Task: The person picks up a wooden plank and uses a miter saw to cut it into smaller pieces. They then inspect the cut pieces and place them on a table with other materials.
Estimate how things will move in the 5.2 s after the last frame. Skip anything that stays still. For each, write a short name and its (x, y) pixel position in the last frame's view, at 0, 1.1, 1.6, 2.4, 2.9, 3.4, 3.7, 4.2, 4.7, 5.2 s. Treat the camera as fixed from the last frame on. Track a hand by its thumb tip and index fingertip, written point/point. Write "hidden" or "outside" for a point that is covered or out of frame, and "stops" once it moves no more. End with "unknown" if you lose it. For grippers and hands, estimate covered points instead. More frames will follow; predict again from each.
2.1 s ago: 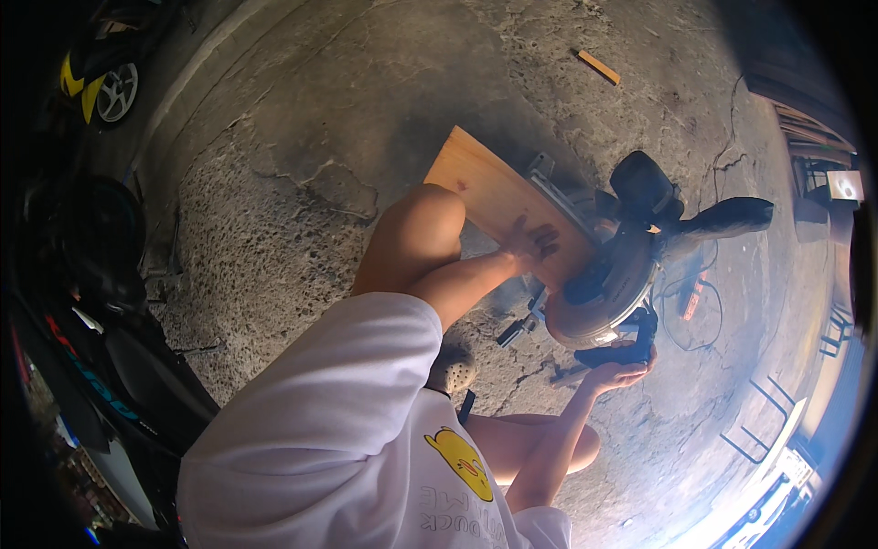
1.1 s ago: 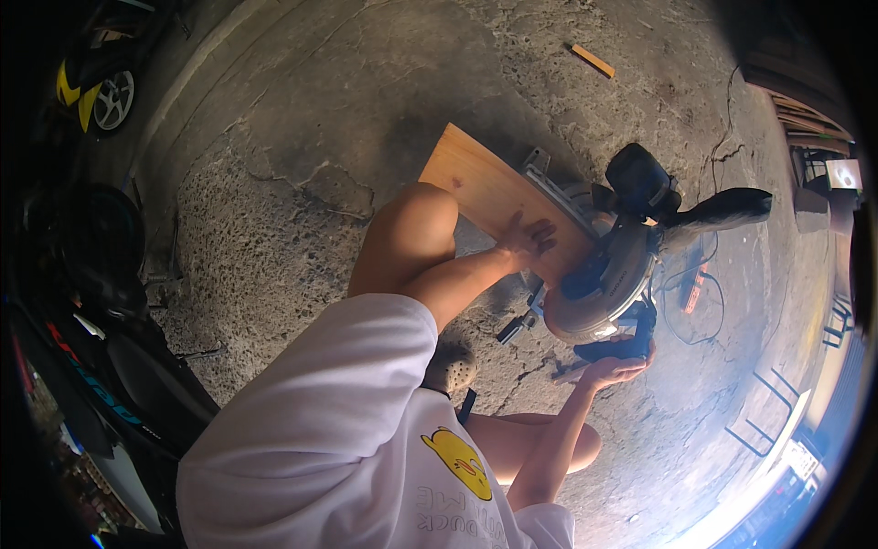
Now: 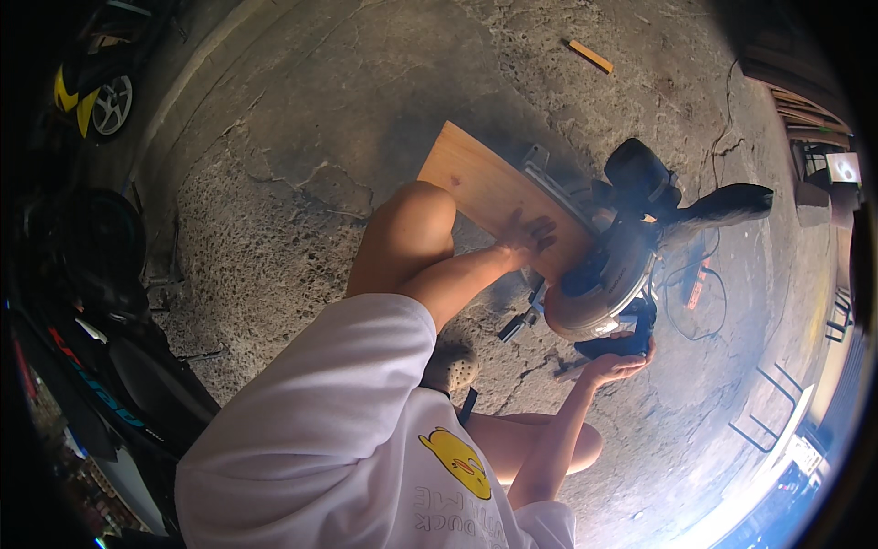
wide wooden plank: (502, 200) (503, 200) (503, 200) (502, 199) (506, 196) (515, 208) (507, 207) (503, 203) (511, 202) (537, 242)
blue and silver miter saw: (615, 264) (614, 263) (614, 265) (613, 265) (624, 254) (678, 230) (672, 227) (665, 223) (660, 213) (682, 243)
left hand: (536, 248)/(550, 239) (535, 249)/(553, 238) (536, 249)/(553, 239) (536, 248)/(549, 236) (543, 247)/(553, 237) (538, 254)/(559, 240) (530, 249)/(551, 238) (517, 245)/(542, 236) (499, 186)/(514, 183) (472, 205)/(480, 176)
right hand: (648, 361)/(650, 334) (644, 362)/(647, 335) (642, 363)/(645, 336) (633, 364)/(640, 339) (669, 350)/(669, 327) (763, 241)/(757, 242) (759, 226)/(761, 233) (756, 227)/(758, 229) (755, 222)/(754, 224) (707, 359)/(727, 336)

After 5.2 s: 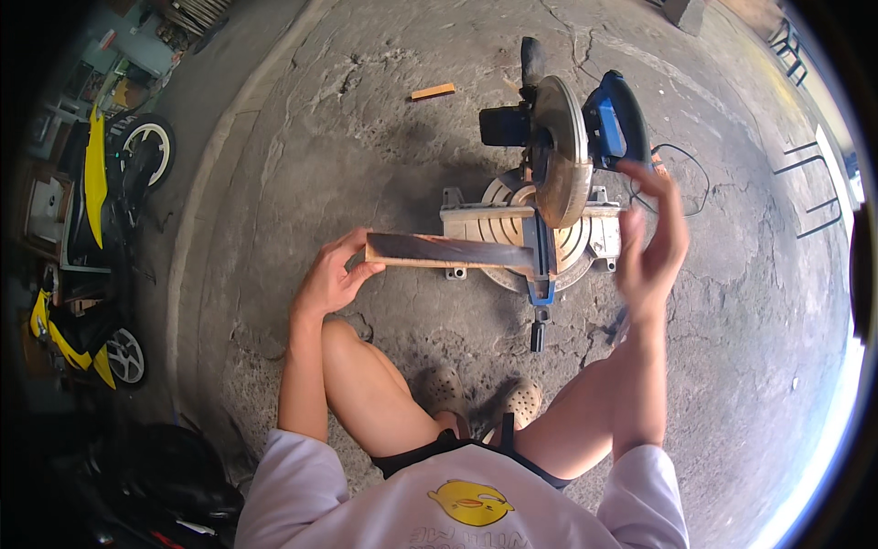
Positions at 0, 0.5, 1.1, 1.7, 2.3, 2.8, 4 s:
wide wooden plank: (450, 253) (429, 269) (437, 286) (443, 298) (442, 297) (418, 290) (429, 288)
thin dark wood offcut: (531, 239) (531, 239) (531, 239) (531, 239) (531, 239) (531, 239) (580, 279)
left hand: (382, 264)/(378, 243) (356, 234)/(377, 232) (394, 261)/(399, 235) (400, 249)/(413, 236) (410, 242)/(418, 241) (388, 216)/(416, 234) (396, 226)/(395, 233)
right hand: (618, 198)/(626, 165) (538, 333)/(559, 271) (482, 340)/(486, 314) (482, 331)/(483, 325) (472, 341)/(478, 328) (481, 319)/(478, 323) (575, 301)/(583, 302)

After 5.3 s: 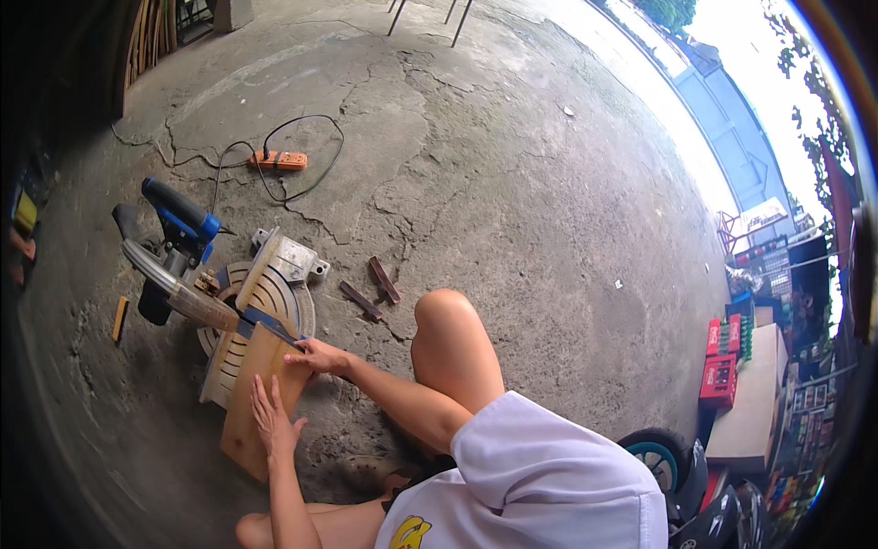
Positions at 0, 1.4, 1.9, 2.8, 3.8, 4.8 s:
wide wooden plank: (266, 401) (250, 388) (252, 387) (245, 399) stops
blue and silver miter saw: (176, 279) (178, 284) (185, 274) (224, 311) (232, 315) (238, 314)
left hand: (304, 421)/(271, 376) (282, 390)/(264, 362) (272, 374)/(275, 379) (262, 375)/(266, 383) stops
right hand: (285, 356)/(283, 354) (154, 192)/(164, 172) (159, 191)/(166, 183) (239, 233)/(240, 212) (256, 251)/(253, 229) (262, 256)/(261, 233)

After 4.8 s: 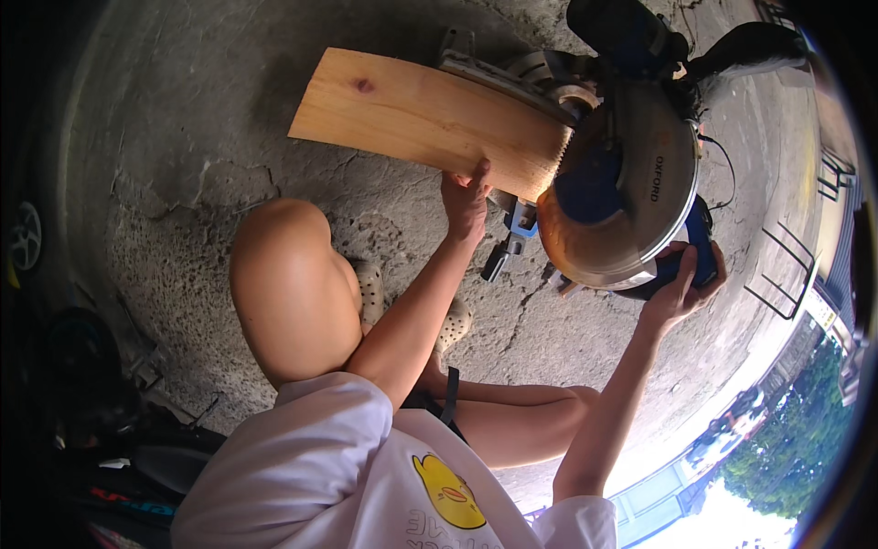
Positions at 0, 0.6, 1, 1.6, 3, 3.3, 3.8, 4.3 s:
left hand: (490, 160)/(468, 147) (491, 158)/(467, 145) (490, 160)/(473, 164) (500, 163)/(524, 140) stops
right hand: (695, 246)/(712, 242) (694, 246)/(710, 240) (693, 246)/(708, 240) (696, 246)/(706, 238) (720, 284)/(706, 244) stops

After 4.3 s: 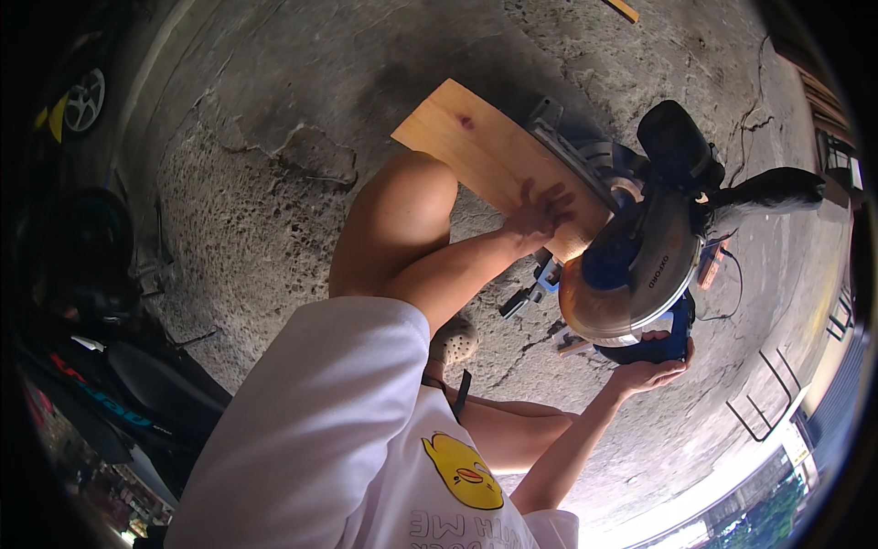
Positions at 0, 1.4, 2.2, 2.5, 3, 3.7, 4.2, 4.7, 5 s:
right hand: (689, 367)/(688, 334) (681, 368)/(681, 337) (677, 368)/(678, 336) (676, 368)/(676, 336) (675, 368)/(676, 337) (671, 369)/(673, 337) stops

